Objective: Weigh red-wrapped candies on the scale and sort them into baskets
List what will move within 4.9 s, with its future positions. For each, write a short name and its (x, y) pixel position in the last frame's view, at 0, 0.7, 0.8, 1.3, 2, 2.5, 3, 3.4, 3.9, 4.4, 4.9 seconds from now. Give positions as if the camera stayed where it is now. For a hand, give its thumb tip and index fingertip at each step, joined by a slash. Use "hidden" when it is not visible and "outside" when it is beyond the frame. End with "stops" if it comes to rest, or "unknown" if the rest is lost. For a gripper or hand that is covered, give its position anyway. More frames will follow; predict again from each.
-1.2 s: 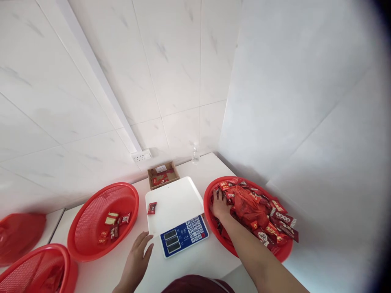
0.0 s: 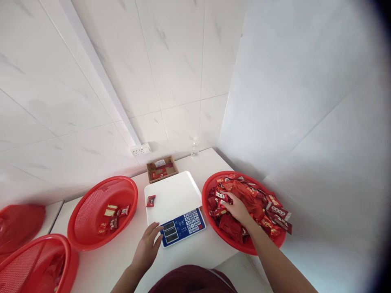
small dark red candy: (151, 201) (151, 201) (151, 201) (151, 201) (153, 220) (156, 239) (155, 244) (158, 247) (156, 247) (157, 248) (160, 250)
small red and white candy: (222, 197) (179, 217) (171, 212) (159, 196) stops
large red packet: (231, 228) (231, 228) (231, 228) (231, 228) (231, 228) (231, 228) (227, 224) (225, 221) (212, 217) (197, 212) (180, 207)
left hand: (160, 235)/(163, 228) (181, 215)/(182, 213) (172, 209)/(174, 210) (156, 211)/(152, 201) (161, 206)/(163, 203) (159, 230)/(158, 230) (157, 234)/(157, 236) (161, 235)/(159, 236) (159, 236)/(160, 235) (160, 235)/(160, 234) (160, 235)/(163, 234)
right hand: (225, 202)/(222, 193) (188, 216)/(185, 210) (183, 210)/(181, 204) (177, 202)/(178, 194) (220, 212)/(219, 204) (220, 204)/(219, 205) (210, 204)/(207, 200) (228, 228)/(227, 215) (227, 198)/(226, 202) (229, 199)/(230, 206) (178, 201)/(177, 198)

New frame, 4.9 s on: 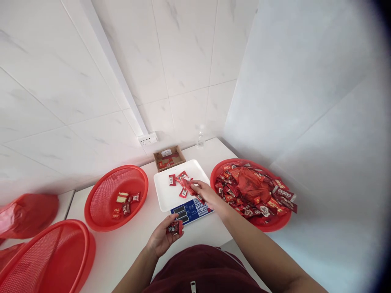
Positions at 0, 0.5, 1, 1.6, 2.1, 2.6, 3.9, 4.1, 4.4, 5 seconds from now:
large red packet: (193, 190) (178, 217) (181, 222) (173, 220) (168, 222) (166, 223) (170, 223) (170, 223) (169, 225) (166, 228)
left hand: (175, 216)/(177, 215) (180, 206)/(187, 207) (182, 217)/(190, 216) (175, 216)/(179, 213) (171, 218)/(175, 213) (171, 218)/(175, 214) (172, 213)/(179, 213) (171, 213)/(179, 213) (171, 214)/(179, 214) (169, 216)/(177, 216)
right hand: (190, 185)/(188, 183) (187, 200)/(182, 192) (202, 199)/(197, 188) (242, 206)/(238, 206) (230, 207)/(225, 194) (232, 194)/(229, 183) (236, 193)/(235, 188) (234, 198)/(232, 199) (226, 196)/(225, 190) (221, 182)/(219, 183)

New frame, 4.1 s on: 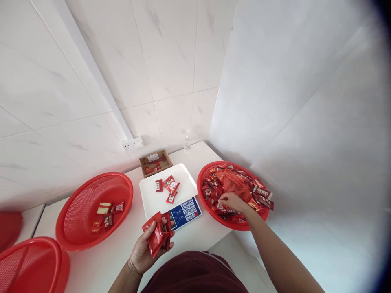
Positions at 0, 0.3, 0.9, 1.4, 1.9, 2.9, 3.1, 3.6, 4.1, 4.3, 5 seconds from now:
large red packet: (154, 234) (153, 236) (151, 239) (136, 257) (128, 264) (115, 271) (116, 271) (112, 280) (113, 283) (121, 281) (170, 247)
left hand: (157, 222)/(165, 221) (156, 223)/(165, 222) (154, 225)/(162, 225) (139, 240)/(148, 237) (131, 246)/(140, 243) (119, 254)/(128, 251) (120, 254)/(129, 251) (117, 262)/(126, 259) (116, 262)/(126, 265) (124, 261)/(134, 265) (178, 246)/(173, 222)
right hand: (219, 200)/(218, 201) (213, 199)/(212, 193) (207, 186)/(206, 187) (164, 187)/(169, 191) (166, 185)/(171, 191) (162, 196)/(164, 197) unknown

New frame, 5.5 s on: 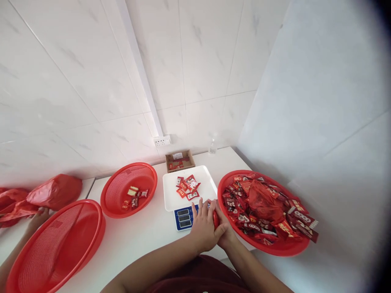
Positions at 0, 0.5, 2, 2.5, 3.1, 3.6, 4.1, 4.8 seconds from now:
large red packet: (215, 220) (244, 224) (245, 223) (246, 223) (234, 206) (196, 190) (192, 187) (183, 189)
handful of red candies: (188, 187) (189, 186) (186, 194) (142, 189) (109, 214) (77, 238) stops
left hand: (227, 226)/(215, 201) (200, 203)/(192, 180) (184, 201)/(186, 191) (152, 192)/(149, 185) (88, 217)/(70, 222) (152, 213)/(148, 203) (149, 222)/(148, 216) (151, 223)/(151, 216)
right hand: (214, 204)/(205, 202) (243, 204)/(239, 204) (239, 205)/(237, 205) (239, 207)/(238, 206) (225, 193)/(223, 194) (194, 183)/(196, 180) (191, 183)/(193, 180) (193, 187)/(195, 178)

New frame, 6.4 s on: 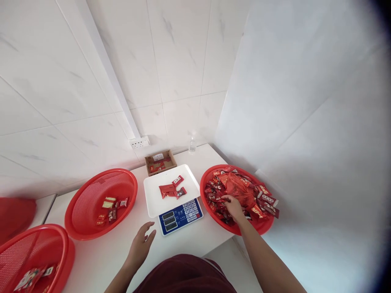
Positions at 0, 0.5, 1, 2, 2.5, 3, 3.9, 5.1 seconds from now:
dark red candies with round emblem: hidden hidden (183, 196) (178, 195) (176, 219) (187, 225) (156, 219) (149, 223)
left hand: (155, 230)/(154, 223) (181, 218)/(180, 214) (174, 227)/(172, 226) (161, 238)/(161, 234) (167, 210)/(178, 211) (181, 211)/(191, 215) (153, 210)/(160, 201) (146, 212)/(155, 206)
right hand: (224, 203)/(221, 198) (214, 193)/(213, 189) (185, 180)/(184, 177) (177, 201)/(178, 189) (174, 221)/(173, 213) (191, 204)/(188, 198) (219, 211)/(215, 207) (229, 207)/(226, 201)

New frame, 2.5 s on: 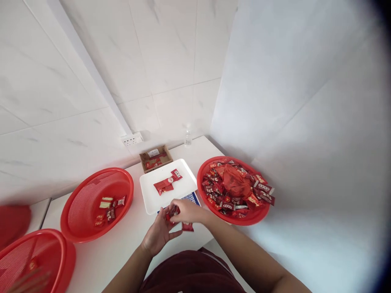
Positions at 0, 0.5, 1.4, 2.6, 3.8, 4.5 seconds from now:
red candy with white label: (176, 175) (176, 175) (176, 175) (176, 175) (176, 175) (167, 178)
dark red candies with round emblem: (173, 216) (184, 222) (152, 219) (145, 223) (134, 238) (125, 250)
red and white lettered packet: hidden hidden hidden (226, 200) (173, 196) (173, 196)
left hand: (163, 208)/(175, 208) (178, 207)/(188, 211) (149, 209)/(156, 200) (143, 212)/(151, 205) (131, 224)/(140, 217) (122, 237)/(130, 227)
right hand: (171, 219)/(171, 210) (187, 200)/(184, 195) (217, 203)/(213, 200) (226, 199)/(223, 193) (181, 187)/(179, 181) (170, 184)/(167, 176)

